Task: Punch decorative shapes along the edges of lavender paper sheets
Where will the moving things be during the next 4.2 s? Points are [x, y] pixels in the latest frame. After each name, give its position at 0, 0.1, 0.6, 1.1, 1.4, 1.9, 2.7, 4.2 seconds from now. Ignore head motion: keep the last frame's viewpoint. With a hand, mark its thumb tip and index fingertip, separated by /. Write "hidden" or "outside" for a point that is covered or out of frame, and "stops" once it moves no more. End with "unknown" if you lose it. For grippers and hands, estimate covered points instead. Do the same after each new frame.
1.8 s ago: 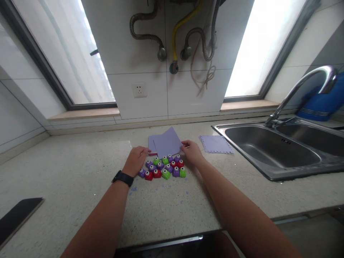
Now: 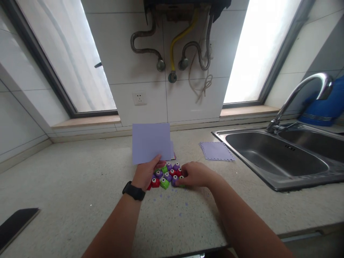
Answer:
lavender paper sheet: [152, 143] [150, 143] [148, 142] [147, 142] [148, 142] [148, 142] [147, 141] [144, 141]
green craft punch: [182, 179] [182, 179] [183, 164] [178, 157] [177, 158] [176, 156] [179, 185] [181, 189]
purple craft punch: [176, 167] [176, 167] [176, 167] [176, 167] [176, 167] [176, 167] [176, 167] [184, 166]
right hand: [176, 183]/[187, 179] [179, 185]/[186, 179] [185, 170]/[182, 165] [176, 162]/[180, 155] [174, 164]/[176, 155] [175, 160]/[178, 155] [180, 188]/[184, 184] [185, 168]/[183, 165]

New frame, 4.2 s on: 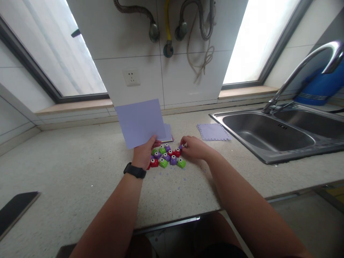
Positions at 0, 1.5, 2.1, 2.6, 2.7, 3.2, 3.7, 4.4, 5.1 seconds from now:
green craft punch: [182, 163] [182, 163] [182, 163] [182, 163] [182, 163] [182, 163] [182, 163] [182, 163] [176, 171]
purple craft punch: [182, 147] [184, 150] [184, 150] [184, 151] [184, 151] [185, 153] [185, 160] [181, 163] [181, 167]
right hand: [184, 148]/[182, 146] [179, 159]/[181, 150] [179, 158]/[181, 151] [178, 156]/[182, 151] [178, 155]/[182, 151] [180, 157]/[183, 154] [182, 167]/[185, 160] [183, 174]/[179, 163] [182, 179]/[172, 169]

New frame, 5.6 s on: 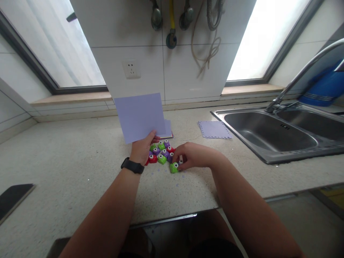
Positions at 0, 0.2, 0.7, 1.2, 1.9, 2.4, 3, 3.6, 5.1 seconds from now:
lavender paper sheet: [141, 118] [141, 118] [144, 119] [146, 119] [139, 119] [142, 120] [156, 130] [147, 155] [144, 160]
purple craft punch: [167, 144] [167, 144] [167, 144] [167, 143] [176, 129] [176, 133] [193, 131] [184, 139] [167, 135]
left hand: [156, 130]/[155, 133] [157, 130]/[155, 133] [158, 132]/[157, 134] [160, 132]/[158, 132] [158, 131]/[152, 125] [162, 132]/[159, 130] [122, 125]/[145, 122] [141, 157]/[146, 152] [137, 161]/[139, 163]
right hand: [180, 170]/[175, 166] [178, 172]/[174, 163] [168, 140]/[167, 137] [166, 145]/[167, 143] [174, 125]/[175, 126] [167, 131]/[168, 133] [182, 132]/[180, 133] [174, 143]/[173, 146] [170, 139]/[171, 135]

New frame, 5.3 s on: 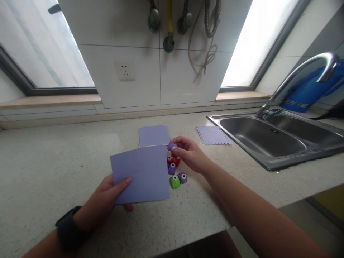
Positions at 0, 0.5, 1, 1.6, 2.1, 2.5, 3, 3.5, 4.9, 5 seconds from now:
purple craft punch: [172, 147] [172, 149] [171, 151] [171, 152] [169, 153] [170, 154] stops
left hand: [133, 177]/[136, 178] [133, 178]/[136, 179] [135, 178]/[135, 181] [136, 179]/[135, 184] [137, 181]/[136, 185] [136, 181]/[135, 183] [135, 181]/[134, 182] [135, 181]/[134, 183] [137, 184]/[135, 180] [137, 184]/[136, 180]
right hand: [172, 150]/[171, 145] [170, 153]/[170, 146] [168, 156]/[168, 149] [169, 156]/[166, 149] [167, 159]/[166, 150] [167, 162]/[167, 152] [167, 162]/[167, 151] [168, 163]/[167, 153] [167, 164]/[170, 156] [167, 164]/[170, 155]

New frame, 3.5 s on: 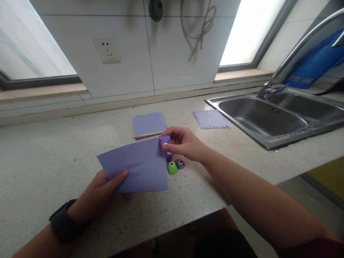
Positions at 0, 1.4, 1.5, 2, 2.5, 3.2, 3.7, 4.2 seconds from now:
right hand: [161, 150]/[161, 139] [160, 151]/[164, 142] [160, 151]/[164, 142] [160, 151]/[164, 141] [160, 150]/[164, 141] [160, 153]/[164, 142] [160, 152]/[166, 143] [160, 156]/[167, 144]

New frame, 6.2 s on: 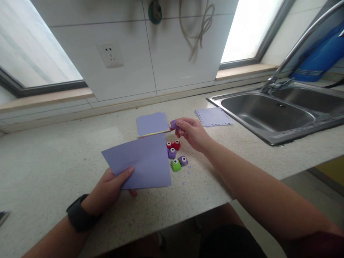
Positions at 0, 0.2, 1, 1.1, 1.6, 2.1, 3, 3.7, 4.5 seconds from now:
lavender paper sheet: [140, 163] [140, 162] [136, 157] [136, 157] [135, 156] [135, 156] [130, 153] stops
purple craft punch: [174, 125] [175, 125] [176, 134] [176, 134] [174, 136] [173, 138] [171, 132] stops
left hand: [135, 167]/[136, 167] [134, 167]/[135, 165] [133, 164]/[134, 162] [132, 164]/[133, 161] [130, 161]/[132, 159] [129, 161]/[132, 159] [128, 159]/[128, 156] stops
right hand: [175, 122]/[172, 126] [175, 122]/[172, 126] [171, 134]/[173, 137] [171, 134]/[173, 138] [169, 135]/[173, 139] [174, 133]/[173, 135] [171, 132]/[170, 131] [177, 126]/[176, 127] [176, 130]/[177, 134]

